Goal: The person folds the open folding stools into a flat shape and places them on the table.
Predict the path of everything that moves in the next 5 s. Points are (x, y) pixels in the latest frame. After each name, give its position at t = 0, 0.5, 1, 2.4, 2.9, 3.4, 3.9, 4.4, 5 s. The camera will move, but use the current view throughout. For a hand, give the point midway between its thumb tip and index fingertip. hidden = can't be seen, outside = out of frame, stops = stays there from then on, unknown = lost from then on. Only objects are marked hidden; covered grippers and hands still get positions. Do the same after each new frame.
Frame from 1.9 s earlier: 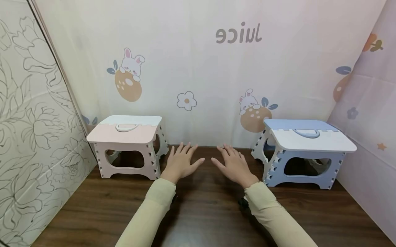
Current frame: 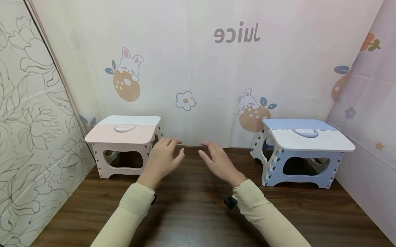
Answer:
left hand: (187, 147) (173, 144) (153, 140) (108, 137) (99, 137) (95, 137) (98, 137) (100, 138) (101, 138)
right hand: (206, 147) (200, 148) (192, 149) unknown

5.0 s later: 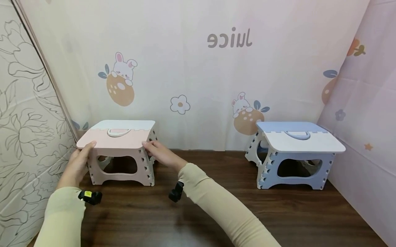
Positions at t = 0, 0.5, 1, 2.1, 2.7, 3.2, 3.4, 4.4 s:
pink and white folding stool: (119, 151) (119, 150) (119, 151) (119, 150) (120, 151) (122, 151) (123, 151) (129, 152)
left hand: (94, 143) (96, 142) (95, 143) (94, 143) (97, 143) (98, 142) (99, 143) (106, 142)
right hand: (148, 144) (148, 142) (147, 142) (148, 140) (149, 140) (151, 140) (151, 140) (158, 140)

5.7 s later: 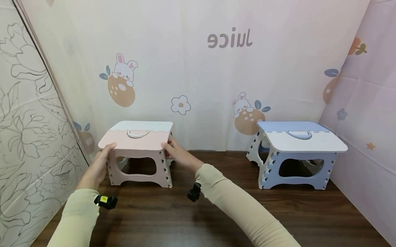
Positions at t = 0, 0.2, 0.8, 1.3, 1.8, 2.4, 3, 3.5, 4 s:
pink and white folding stool: (138, 152) (139, 152) (145, 152) (151, 152) (156, 153) (161, 153) (167, 153) (172, 153) (178, 154)
left hand: (117, 142) (119, 143) (125, 142) (132, 142) (136, 142) (143, 142) (150, 143) (157, 144) (162, 144)
right hand: (167, 142) (168, 142) (175, 142) (182, 142) (187, 142) (193, 142) (201, 142) (206, 142) (211, 143)

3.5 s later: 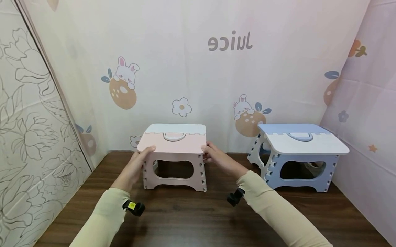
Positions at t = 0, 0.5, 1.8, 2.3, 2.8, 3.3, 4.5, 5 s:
pink and white folding stool: (173, 155) (179, 156) (191, 156) (196, 156) (199, 155) stops
left hand: (158, 146) (163, 146) (176, 146) (179, 146) (183, 146) (185, 146) (184, 151) (183, 159)
right hand: (207, 144) (212, 145) (225, 144) (231, 144) (234, 144) (237, 144) (238, 150) (236, 158)

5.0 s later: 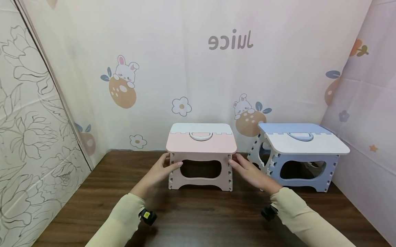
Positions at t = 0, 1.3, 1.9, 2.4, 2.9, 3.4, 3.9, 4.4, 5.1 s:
left hand: (183, 159) (183, 170) stops
right hand: (236, 157) (232, 171) (231, 171) stops

